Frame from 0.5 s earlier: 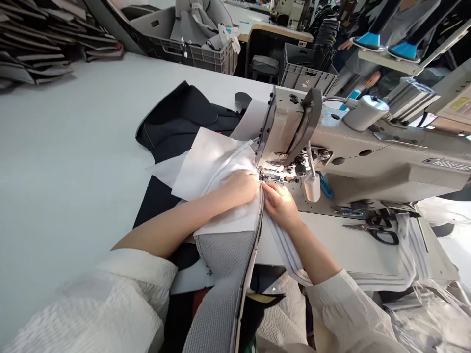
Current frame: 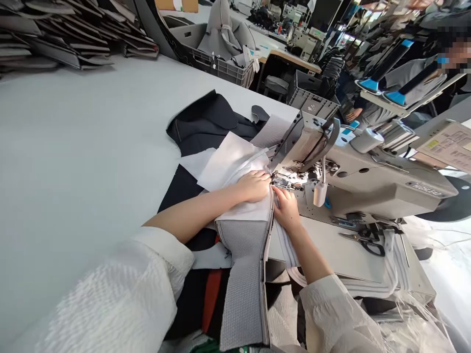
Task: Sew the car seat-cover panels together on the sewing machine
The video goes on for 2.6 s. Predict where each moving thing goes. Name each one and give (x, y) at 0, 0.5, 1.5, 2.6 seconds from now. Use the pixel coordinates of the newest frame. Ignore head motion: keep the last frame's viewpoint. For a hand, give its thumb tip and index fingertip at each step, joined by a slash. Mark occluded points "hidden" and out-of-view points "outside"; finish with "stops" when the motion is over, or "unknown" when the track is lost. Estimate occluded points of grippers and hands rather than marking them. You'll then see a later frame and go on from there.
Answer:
grey, white and black seat-cover panel assembly: (228, 186) (188, 195) (185, 206) (177, 201)
white striped binding tape: (290, 257) (292, 261) (281, 268) (269, 248)
black-handled scissors: (364, 242) (364, 242) (326, 239) (258, 212)
left hand: (266, 188)/(270, 183) (236, 210)/(237, 201) (243, 190)/(243, 192) (240, 178)/(239, 180)
right hand: (273, 200)/(271, 187) (263, 211)/(255, 205) (340, 255)/(333, 239) (253, 211)/(253, 205)

